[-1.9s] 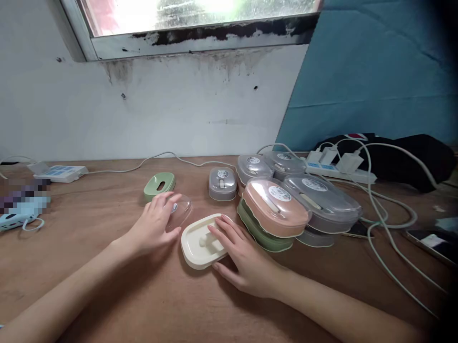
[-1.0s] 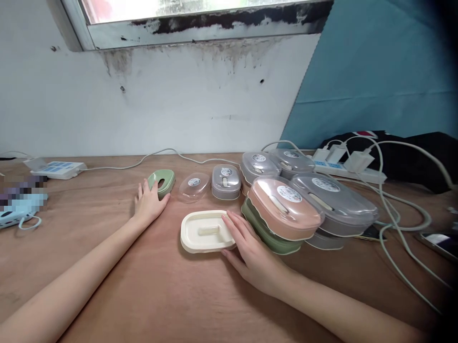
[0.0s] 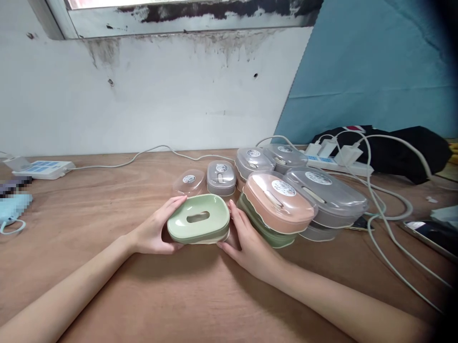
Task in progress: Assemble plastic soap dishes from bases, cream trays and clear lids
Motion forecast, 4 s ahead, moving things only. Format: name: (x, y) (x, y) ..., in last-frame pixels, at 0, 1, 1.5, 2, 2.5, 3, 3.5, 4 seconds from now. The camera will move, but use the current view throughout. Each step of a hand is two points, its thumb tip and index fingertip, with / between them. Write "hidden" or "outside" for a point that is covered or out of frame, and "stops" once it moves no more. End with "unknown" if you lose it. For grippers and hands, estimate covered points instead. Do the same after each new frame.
cream soap tray: (203, 238) (202, 222) (202, 222) (203, 224) (202, 225) (202, 225) (202, 225) (191, 189)
green soap dish base: (198, 218) (202, 224) (202, 223) (202, 225) (202, 229) (202, 229) (203, 230) (192, 193)
clear lid with sticker: (188, 183) (188, 183) (190, 181) (186, 181) (201, 218) (202, 220) (202, 220) (190, 184)
left hand: (180, 240)/(192, 198) (181, 246)/(199, 215) (194, 194)/(183, 173) (183, 199)/(179, 175) (187, 244)/(200, 202) (184, 244)/(200, 203) (185, 247)/(198, 203) (185, 211)/(182, 172)
right hand: (222, 240)/(228, 196) (223, 241)/(216, 221) (224, 241)/(217, 221) (224, 242)/(217, 223) (221, 245)/(232, 196) (222, 244)/(220, 204) (220, 246)/(221, 203) (226, 249)/(224, 204)

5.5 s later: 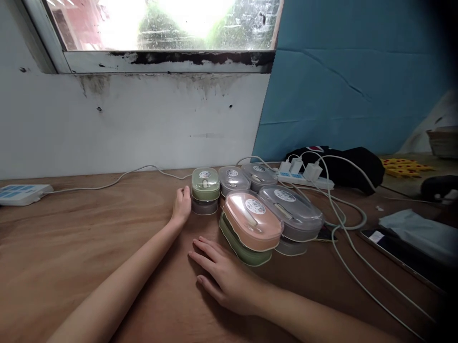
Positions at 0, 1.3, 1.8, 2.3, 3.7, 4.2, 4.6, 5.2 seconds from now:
cream soap tray: hidden hidden hidden hidden (176, 269) (182, 260) (190, 283) (187, 275)
green soap dish base: (205, 188) (205, 188) (205, 188) (211, 187) (179, 272) (185, 264) (192, 260) (184, 250)
clear lid with sticker: (205, 178) (205, 178) (205, 178) (211, 176) (151, 209) (149, 204) (120, 207) (120, 207)
left hand: (191, 191)/(189, 189) (173, 291)/(185, 252) (175, 201)/(168, 176) (222, 185)/(198, 166) (160, 219)/(149, 204) (159, 212)/(144, 196) (191, 293)/(202, 234) (181, 267)/(190, 223)
right hand: (201, 281)/(188, 255) (197, 297)/(187, 255) (204, 317)/(179, 291) (204, 315)/(183, 286) (200, 299)/(184, 267) (202, 295)/(186, 263) (200, 285)/(189, 242) (198, 275)/(201, 222)

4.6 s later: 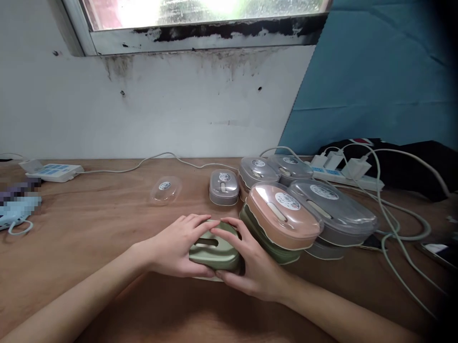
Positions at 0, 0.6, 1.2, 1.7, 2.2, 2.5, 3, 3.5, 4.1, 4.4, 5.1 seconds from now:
cream soap tray: (213, 270) (207, 263) (194, 261) (188, 244) (183, 203) (190, 190) (192, 189) (198, 193) stops
green soap dish base: (213, 248) (206, 237) (191, 182) (182, 188) (168, 187) stops
gray soap dish base: (224, 191) (224, 191) (224, 191) (224, 191) (224, 191) (224, 191) (224, 191) (232, 189) (205, 238) (200, 240) (201, 234)
clear lid with sticker: (224, 181) (224, 181) (224, 181) (224, 181) (224, 181) (224, 181) (224, 181) (232, 179) (204, 224) (174, 201) (147, 186)
left hand: (213, 279)/(225, 223) (203, 253)/(212, 210) (197, 177)/(186, 173) (192, 180)/(174, 178) (177, 184)/(169, 175) (175, 184)/(165, 175) (178, 183)/(163, 174) (245, 193)/(220, 171) (204, 243)/(196, 199) (185, 219)/(174, 185) (154, 197)/(147, 179)
right hand: (221, 273)/(211, 229) (218, 263)/(224, 211) (215, 289)/(209, 247) (218, 271)/(213, 261) (190, 220)/(187, 222) (203, 207)/(195, 202) (194, 211)/(190, 199) (198, 254)/(191, 245) (201, 260)/(214, 210) (201, 269)/(204, 215) (205, 263)/(201, 248)

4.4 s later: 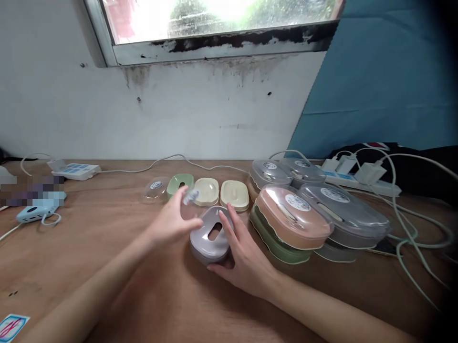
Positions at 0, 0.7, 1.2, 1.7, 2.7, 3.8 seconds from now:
gray soap dish base: (212, 235) (212, 229) (221, 227) (186, 181) stops
clear lid with sticker: (189, 198) (160, 185) stops
cream soap tray: (234, 194) (234, 194) (234, 194) (234, 194) (241, 195) (213, 188)
left hand: (198, 215)/(187, 184) (166, 195)/(159, 178) (217, 268)/(223, 242) (184, 193)/(188, 183) (230, 208)/(231, 197) (204, 200)/(210, 199)
right hand: (212, 262)/(216, 212) (216, 258)/(213, 244) (227, 251)/(220, 227) (228, 242)/(220, 216) (215, 257)/(205, 245) (229, 242)/(219, 223)

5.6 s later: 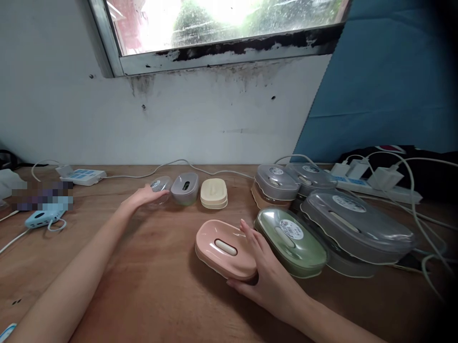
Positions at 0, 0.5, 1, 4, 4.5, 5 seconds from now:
pink soap dish base: (225, 250) (227, 250) (227, 249) (196, 177) stops
clear lid with sticker: (158, 188) (168, 186) (168, 186) (169, 190) stops
cream soap tray: (225, 247) (226, 248) (226, 247) (224, 261) (237, 260) (224, 182)
left hand: (169, 192)/(151, 187) (179, 197)/(157, 180) (179, 187)/(162, 173) (211, 182)/(192, 180) (223, 290)/(255, 230) (244, 179)/(233, 173)
right hand: (236, 277)/(241, 220) (236, 278)/(241, 220) (237, 279)/(239, 222) (233, 299)/(224, 247) (234, 286)/(237, 231) (246, 282)/(239, 243)

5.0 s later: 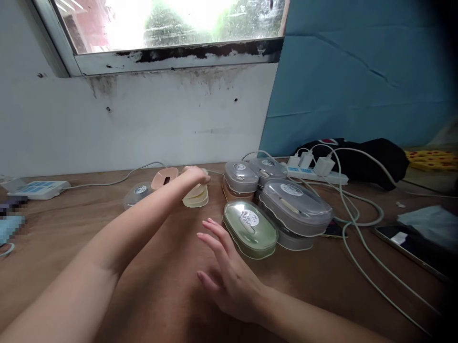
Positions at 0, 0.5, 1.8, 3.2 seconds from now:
green soap dish base: (250, 232) (250, 232) (219, 244) (210, 240)
clear lid with sticker: (250, 221) (250, 221) (220, 230) (139, 190)
cream soap tray: (248, 227) (248, 227) hidden (210, 236)
left hand: (212, 177)/(203, 172) (207, 183)/(203, 180) (198, 257)/(225, 213) (152, 184)/(139, 183)
right hand: (206, 271)/(197, 237) (203, 285)/(191, 247) (215, 259)/(209, 227) (219, 264)/(217, 216)

